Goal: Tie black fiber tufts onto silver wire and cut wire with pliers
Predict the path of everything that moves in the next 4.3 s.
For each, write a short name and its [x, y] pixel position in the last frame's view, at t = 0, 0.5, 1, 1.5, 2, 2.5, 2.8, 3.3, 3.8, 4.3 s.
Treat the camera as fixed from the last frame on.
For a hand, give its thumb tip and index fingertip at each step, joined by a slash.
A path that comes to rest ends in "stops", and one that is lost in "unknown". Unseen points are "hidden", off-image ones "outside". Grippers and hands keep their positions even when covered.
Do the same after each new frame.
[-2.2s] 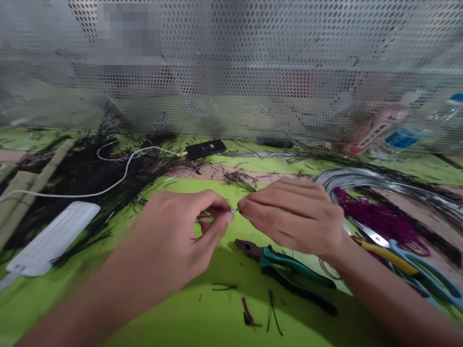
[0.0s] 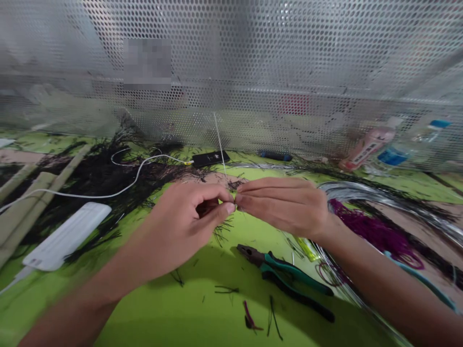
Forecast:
left hand: [235, 205]/[230, 218] [241, 209]/[238, 221] [234, 203]/[228, 217] [236, 206]/[235, 217] [232, 202]/[227, 217] [233, 204]/[225, 221] [232, 202]/[216, 224] [227, 201]/[222, 216] [234, 206]/[226, 225] [229, 202]/[213, 224]
right hand: [248, 211]/[237, 213] [238, 210]/[243, 219] [250, 203]/[244, 194] [242, 203]/[247, 220] [242, 214]/[239, 208] [251, 181]/[245, 176] [246, 204]/[238, 201] [245, 202]/[235, 199] [231, 204]/[242, 219] [247, 206]/[236, 199]

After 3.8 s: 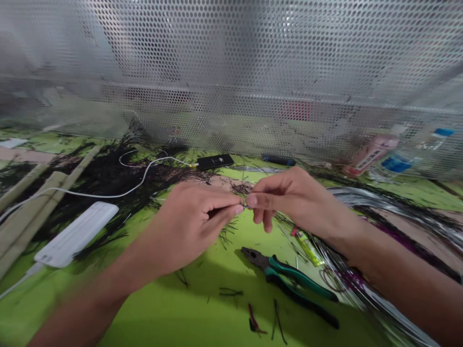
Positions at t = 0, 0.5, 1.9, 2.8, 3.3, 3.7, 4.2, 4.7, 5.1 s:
twisted silver wire: [245, 204] [244, 204] [241, 211] [257, 208] [256, 205] [260, 203] [255, 208] [257, 207] [259, 206]
left hand: [243, 207]/[235, 226] [238, 204]/[223, 224] [238, 205]/[228, 229] [248, 212]/[237, 222] [252, 209]/[250, 187] [250, 206]/[259, 202] [255, 213]/[254, 215] [253, 218]/[248, 218] [244, 199]/[253, 192]
right hand: [241, 205]/[250, 220] [254, 208]/[245, 201] [249, 210]/[248, 217] [262, 207]/[266, 220] [263, 204]/[262, 216] [262, 202]/[265, 215] [263, 206]/[266, 216] [267, 208]/[270, 223] [264, 204]/[269, 222]

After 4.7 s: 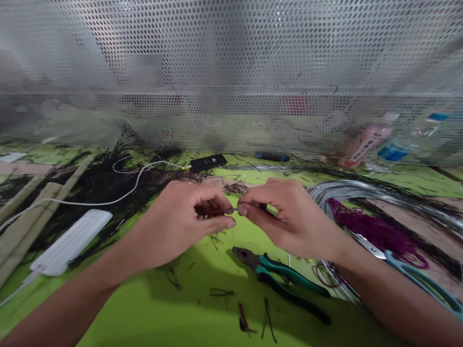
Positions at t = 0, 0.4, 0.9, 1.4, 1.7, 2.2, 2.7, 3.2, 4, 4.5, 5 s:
twisted silver wire: [236, 209] [237, 208] [239, 208] [236, 212] [234, 213] [237, 207] [237, 210] [236, 214] [236, 209] [240, 208] [242, 217]
left hand: [231, 220]/[227, 221] [222, 202]/[230, 194] [232, 217]/[244, 221] [234, 216]/[230, 221] [223, 220]/[236, 216] [229, 212]/[212, 152] [218, 215]/[240, 210] [228, 226]/[237, 227] [233, 209]/[226, 176] [227, 208]/[237, 206] [230, 216]/[226, 227]
right hand: [245, 209]/[248, 224] [240, 205]/[248, 223] [239, 205]/[245, 221] [241, 208]/[246, 222] [239, 213]/[252, 230] [241, 209]/[249, 225] [236, 212]/[246, 225] [240, 211]/[247, 228] [242, 206]/[249, 223] [244, 208]/[251, 224] [245, 215]/[263, 232]

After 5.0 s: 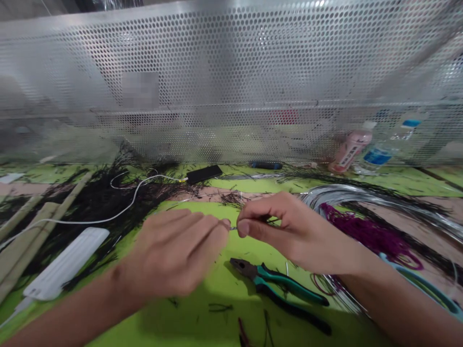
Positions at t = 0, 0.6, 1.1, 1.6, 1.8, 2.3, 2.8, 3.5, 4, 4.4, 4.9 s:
twisted silver wire: [234, 228] [234, 225] [233, 223] [235, 220] [234, 219] [234, 224] [234, 228] [240, 224] [233, 229] [234, 232] [227, 231]
left hand: [223, 228]/[220, 239] [226, 225]/[227, 190] [227, 230]/[227, 240] [223, 218]/[225, 223] [229, 223]/[231, 191] [223, 228]/[240, 211] [223, 239]/[223, 241] [226, 238]/[241, 226] [233, 232]/[226, 241] [223, 231]/[223, 241] [220, 225]/[213, 177]

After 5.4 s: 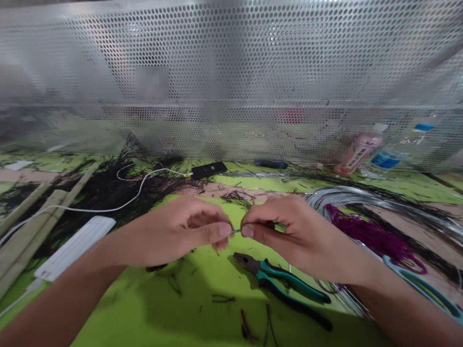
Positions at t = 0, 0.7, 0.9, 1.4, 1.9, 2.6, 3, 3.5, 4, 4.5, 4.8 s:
twisted silver wire: [237, 230] [239, 221] [240, 221] [239, 220] [242, 220] [245, 215] [238, 214] [242, 223] [243, 224] [237, 221] [237, 224]
left hand: [231, 228]/[233, 237] [240, 225]/[239, 194] [237, 220]/[228, 174] [227, 206]/[244, 211] [227, 223]/[230, 226] [232, 217]/[244, 182] [237, 216]/[243, 202] [247, 230]/[230, 248] [236, 232]/[230, 243] [236, 226]/[228, 224] [236, 225]/[232, 232]
right hand: [244, 230]/[250, 244] [246, 222]/[251, 235] [244, 223]/[258, 235] [244, 223]/[258, 235] [249, 223]/[265, 238] [249, 220]/[263, 233] [244, 215]/[259, 229] [246, 224]/[253, 238] [247, 226]/[259, 239] [243, 221]/[254, 235] [243, 221]/[247, 238]

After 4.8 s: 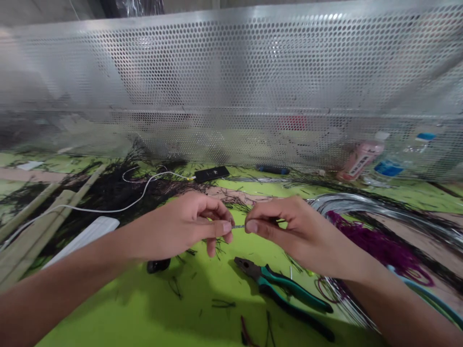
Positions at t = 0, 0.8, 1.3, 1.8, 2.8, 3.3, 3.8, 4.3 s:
twisted silver wire: [239, 227] [237, 241] [238, 240] [243, 240] [238, 239] [258, 267] [275, 254] [285, 268]
green-handled pliers: [279, 288] [279, 288] [279, 288] [279, 288] [279, 288] [279, 288] [289, 266] [285, 263]
left hand: [238, 227]/[234, 234] [238, 253]/[229, 276] [231, 249]/[209, 267] [236, 247]/[210, 265] [230, 244]/[203, 261] [258, 273]/[251, 291] [278, 261]/[283, 263] [288, 276]/[298, 274]
right hand: [245, 224]/[249, 241] [245, 237]/[245, 245] [247, 232]/[248, 239] [257, 243]/[248, 240] [247, 238]/[244, 237] [317, 259]/[316, 253] [298, 276]/[296, 256] [302, 273]/[293, 267]

